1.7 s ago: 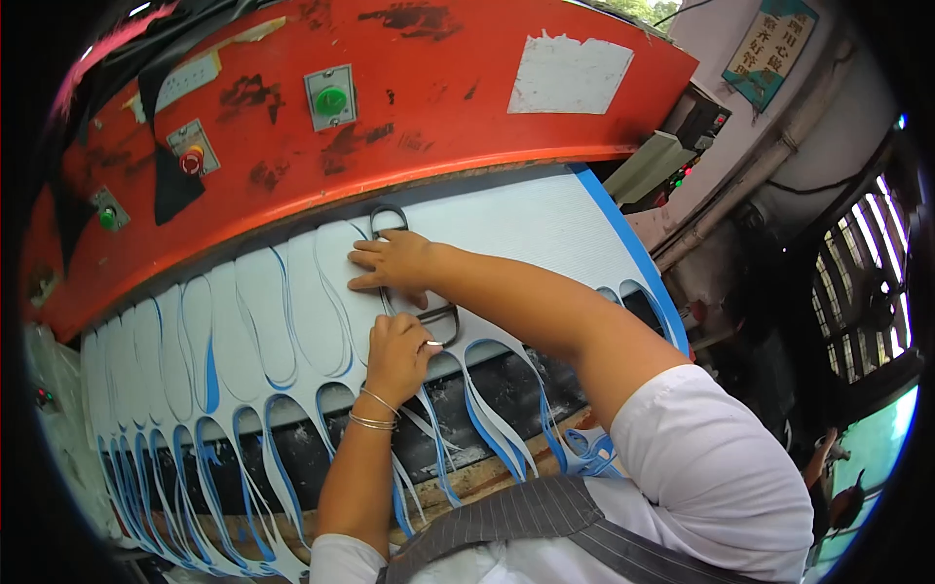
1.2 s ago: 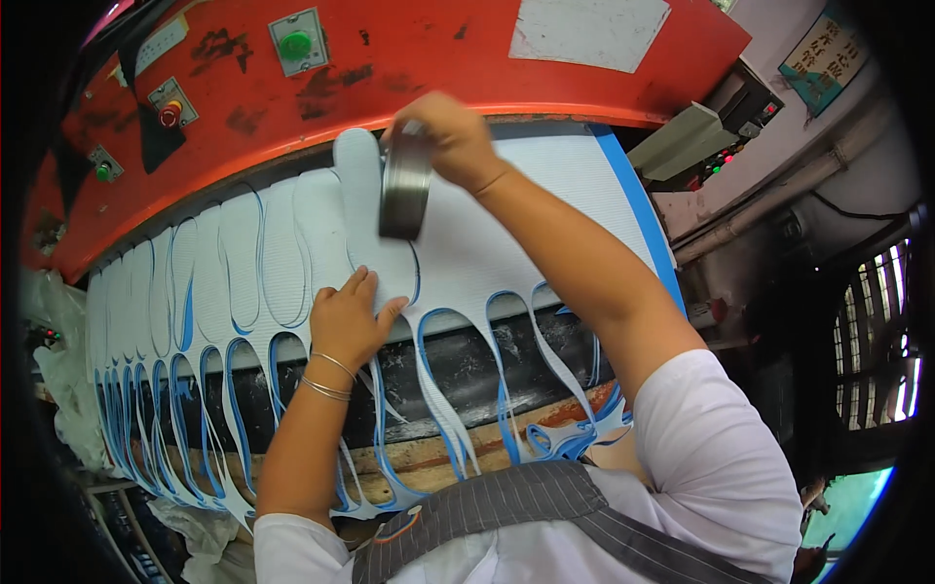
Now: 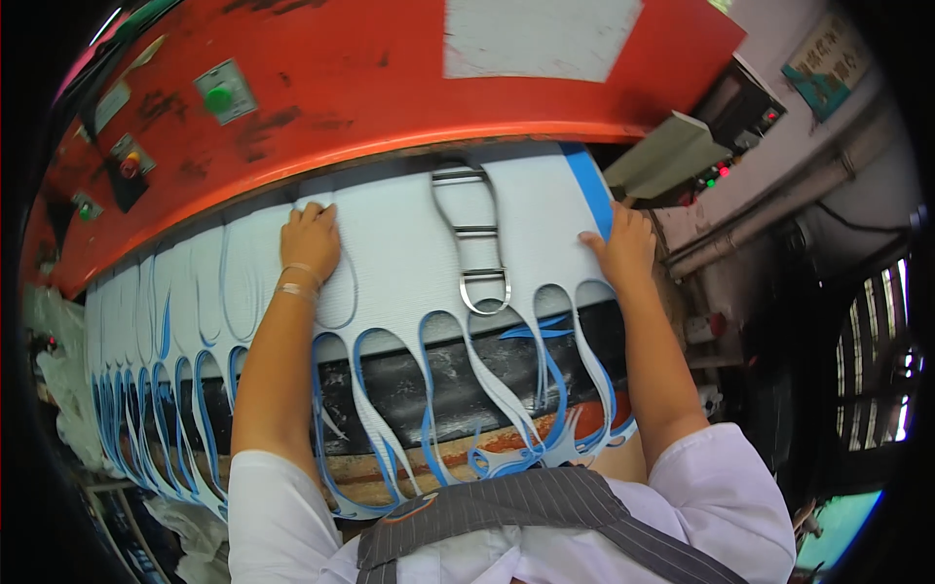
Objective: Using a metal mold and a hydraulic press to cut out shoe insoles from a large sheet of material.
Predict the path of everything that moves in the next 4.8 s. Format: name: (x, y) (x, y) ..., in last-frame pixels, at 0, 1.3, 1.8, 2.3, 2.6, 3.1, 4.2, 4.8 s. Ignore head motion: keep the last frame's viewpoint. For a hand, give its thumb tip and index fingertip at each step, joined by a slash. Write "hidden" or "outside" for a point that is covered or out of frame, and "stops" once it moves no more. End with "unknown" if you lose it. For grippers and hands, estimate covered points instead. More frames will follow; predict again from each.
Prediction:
metal sole-shaped cutting mold: (473, 237) (313, 270) (204, 211) (222, 221) (230, 225) (246, 233) (323, 167) (372, 220)
large white and blue foam sheet: (373, 321) (248, 335) (137, 271) (178, 314) (212, 356) (216, 319) (297, 312) (297, 312)
white and blue foam insole: hidden hidden hidden hidden hidden (254, 232) (287, 226) (317, 230)
white and blue foam insole: (327, 263) (313, 284) hidden hidden hidden (299, 235) stops
left hand: (334, 228)/(331, 208) (282, 247)/(283, 252) (69, 263)/(53, 263) (218, 373)/(220, 368) (282, 402)/(278, 403) (270, 335)/(264, 328) (333, 276)/(317, 250) (343, 254)/(349, 233)
right hand: (584, 235)/(616, 206) (320, 346)/(319, 286) (143, 163)/(152, 126) (315, 425)/(321, 357) (331, 436)/(338, 381) (280, 314)/(280, 287) (305, 172)/(309, 159) (378, 259)/(389, 204)

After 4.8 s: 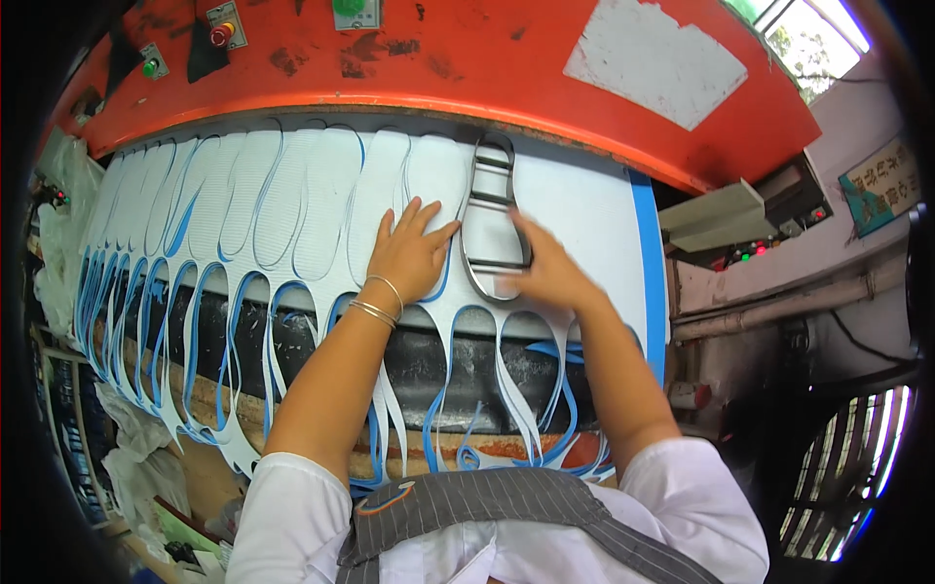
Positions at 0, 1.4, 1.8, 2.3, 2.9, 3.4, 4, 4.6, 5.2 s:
metal sole-shaped cutting mold: (494, 219) hidden hidden (535, 228) (529, 285) (603, 242) (558, 284) (553, 318) hidden
large white and blue foam sheet: (358, 285) (358, 285) (342, 291) (364, 271) (388, 360) (388, 360) (388, 360) (253, 343) (274, 287)
white and blue foam insole: hidden hidden hidden (535, 228) (535, 228) (512, 297) (514, 288) (515, 279) (515, 279)
white and blue foam insole: (432, 212) hidden hidden (451, 268) stops
left hand: (444, 245)/(455, 222) (163, 222)/(168, 208) (449, 403)/(432, 395) (476, 386)/(433, 391) (534, 363)/(523, 346) (530, 301)/(512, 283) unknown
right hand: (493, 267)/(515, 207) (361, 274)/(403, 251) (445, 453)/(468, 387) (521, 375)/(520, 329) (503, 285)/(474, 248) (613, 211)/(616, 207) (542, 382)/(566, 314) (540, 379)/(588, 296) (267, 76)/(310, 46)

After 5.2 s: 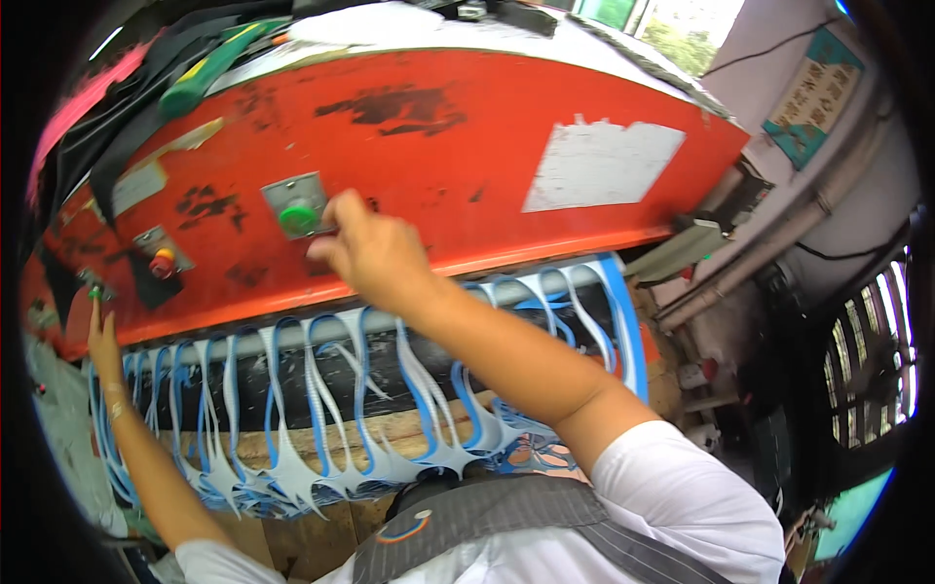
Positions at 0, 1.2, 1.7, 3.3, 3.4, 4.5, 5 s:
metal sole-shaped cutting mold: hidden (568, 313) (555, 334) (585, 317) (584, 316) (556, 251) (556, 251)
large white and blue foam sheet: (365, 387) (511, 410) (491, 424) (494, 415) (494, 415) (494, 415) (394, 371)
left hand: (104, 317)/(99, 301) (548, 401)/(536, 368) (572, 396)/(563, 394) (563, 356)/(563, 334) (564, 356)/(564, 333) (95, 287)/(74, 279) (459, 393)/(463, 375)
right hand: (315, 248)/(339, 222) (591, 378)/(590, 358) (583, 397)/(587, 389) (609, 377)/(605, 334) (608, 382)/(607, 341) (296, 214)/(317, 177) (506, 424)/(519, 395)

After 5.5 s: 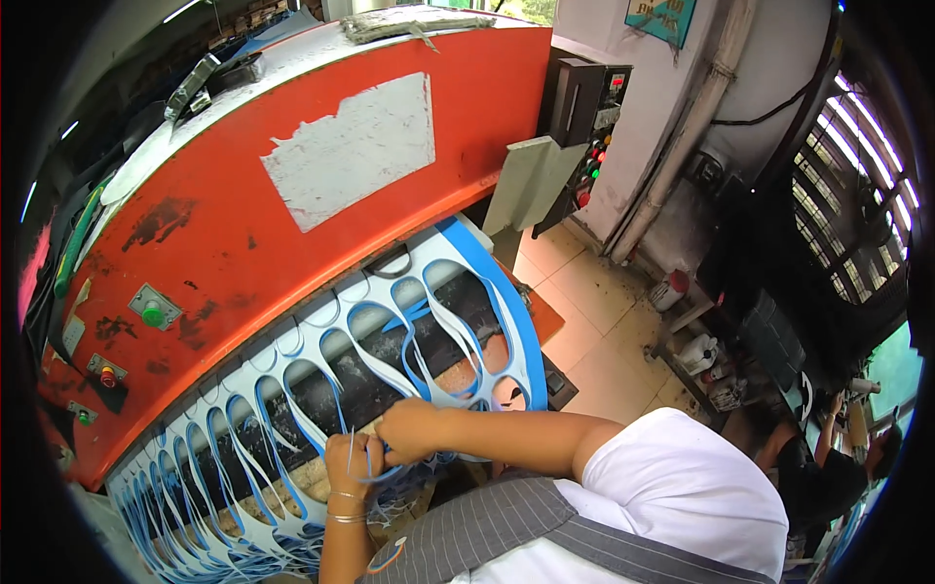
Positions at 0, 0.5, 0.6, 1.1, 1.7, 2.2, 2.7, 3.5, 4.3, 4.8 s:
metal sole-shaped cutting mold: (387, 263) (427, 316) (447, 328) (451, 332) (450, 326) (480, 280) (475, 305) (452, 295) hidden hidden
large white and blue foam sheet: (329, 380) (392, 455) (408, 460) (420, 426) (420, 426) (420, 426) (420, 426) (341, 439) (271, 428) (321, 427)
white and blue foam insole: hidden (478, 320) (478, 320) (478, 320) (478, 320) (449, 329) (439, 327) stops
left hand: (374, 436)/(368, 449) (482, 370)/(472, 358) (496, 386)/(490, 377) (494, 387)/(489, 384) (496, 375)/(449, 350) (441, 301)/(427, 284) (429, 305)/(418, 287) (398, 325)/(391, 306) (123, 453)/(115, 444) (385, 442)/(381, 434)
right hand: (393, 460)/(398, 437) (486, 370)/(479, 357) (509, 384)/(509, 373) (507, 382)/(499, 377) (442, 334)/(432, 331) (483, 250)/(483, 240) (510, 349)/(491, 279) (482, 335)/(466, 268) (178, 387)/(173, 362) (243, 443)/(244, 420)

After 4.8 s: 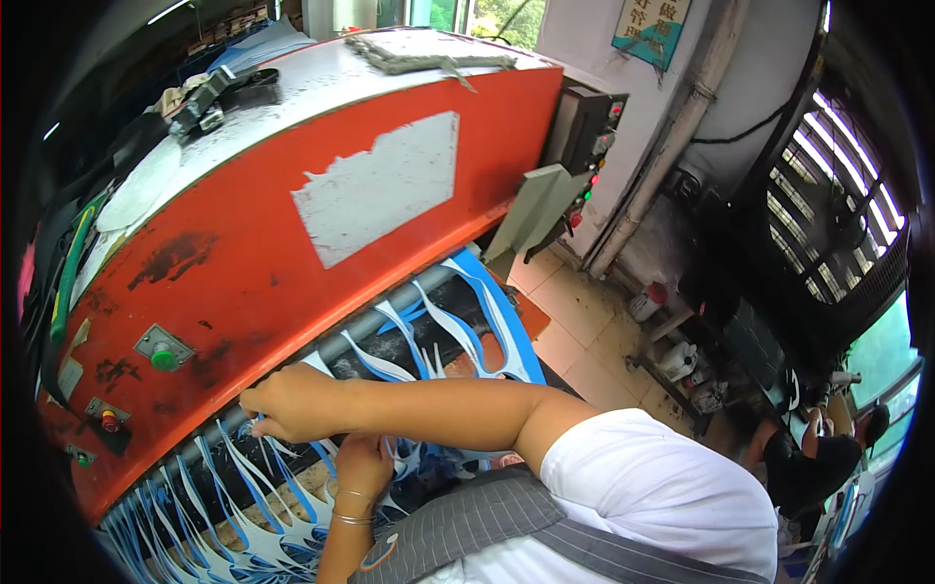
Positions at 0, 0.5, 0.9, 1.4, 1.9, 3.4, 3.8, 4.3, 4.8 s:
metal sole-shaped cutting mold: hidden (461, 267) (486, 295) (486, 309) (471, 310) (463, 405) (386, 523) (452, 483) (456, 499)
large white and blue foam sheet: (329, 423) (345, 397) (370, 448) (384, 486) (329, 482) stops
stack of white and blue insoles: hidden hidden (484, 301) (484, 301) (484, 301) (494, 411) (419, 549) outside (401, 359)
left hand: (389, 436)/(384, 429) (421, 459)/(412, 468) (522, 357)/(518, 341) (526, 362)/(526, 358) (523, 361)/(522, 356) (581, 429)/(529, 394) (518, 566)/(453, 531) outside (450, 384)/(450, 385)
right hand: (260, 436)/(260, 414) (453, 313)/(450, 312) (520, 350)/(521, 342) (538, 362)/(541, 356) (535, 355)/(536, 348) (575, 449)/(553, 400) (515, 564)/(455, 556) (495, 505)/(458, 476) (460, 301)/(444, 332)

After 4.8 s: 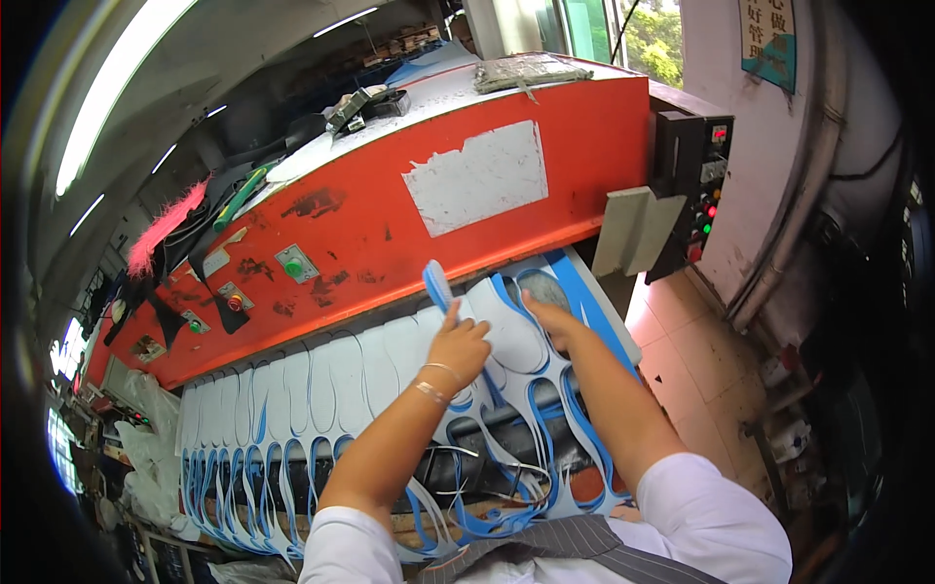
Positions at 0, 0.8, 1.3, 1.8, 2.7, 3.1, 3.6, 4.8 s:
stack of white and blue insoles: (457, 324) (391, 338) (426, 306) (388, 355) (333, 381) (389, 360) (330, 336) (281, 423)
white and blue foam insole: (507, 327) (464, 335) hidden hidden hidden hidden hidden hidden
white and blue foam insole: (409, 358) hidden hidden (432, 355) hidden hidden hidden hidden
white and blue foam insole: (370, 367) (370, 367) (370, 367) (370, 367) (370, 367) (372, 379) (375, 394) hidden
left hand: (480, 349)/(482, 351) (407, 328)/(407, 319) (422, 283)/(420, 274) (387, 375)/(413, 367) (316, 375)/(319, 361) (361, 343)/(376, 338) (289, 345)/(300, 319) (287, 443)/(265, 396)
right hand: (523, 291)/(510, 319) (461, 322)/(473, 316) (487, 303)/(484, 310) (435, 314)/(432, 337) (388, 342)/(410, 339) (401, 351)/(406, 354) (395, 358)/(399, 358) (332, 359)/(350, 331)

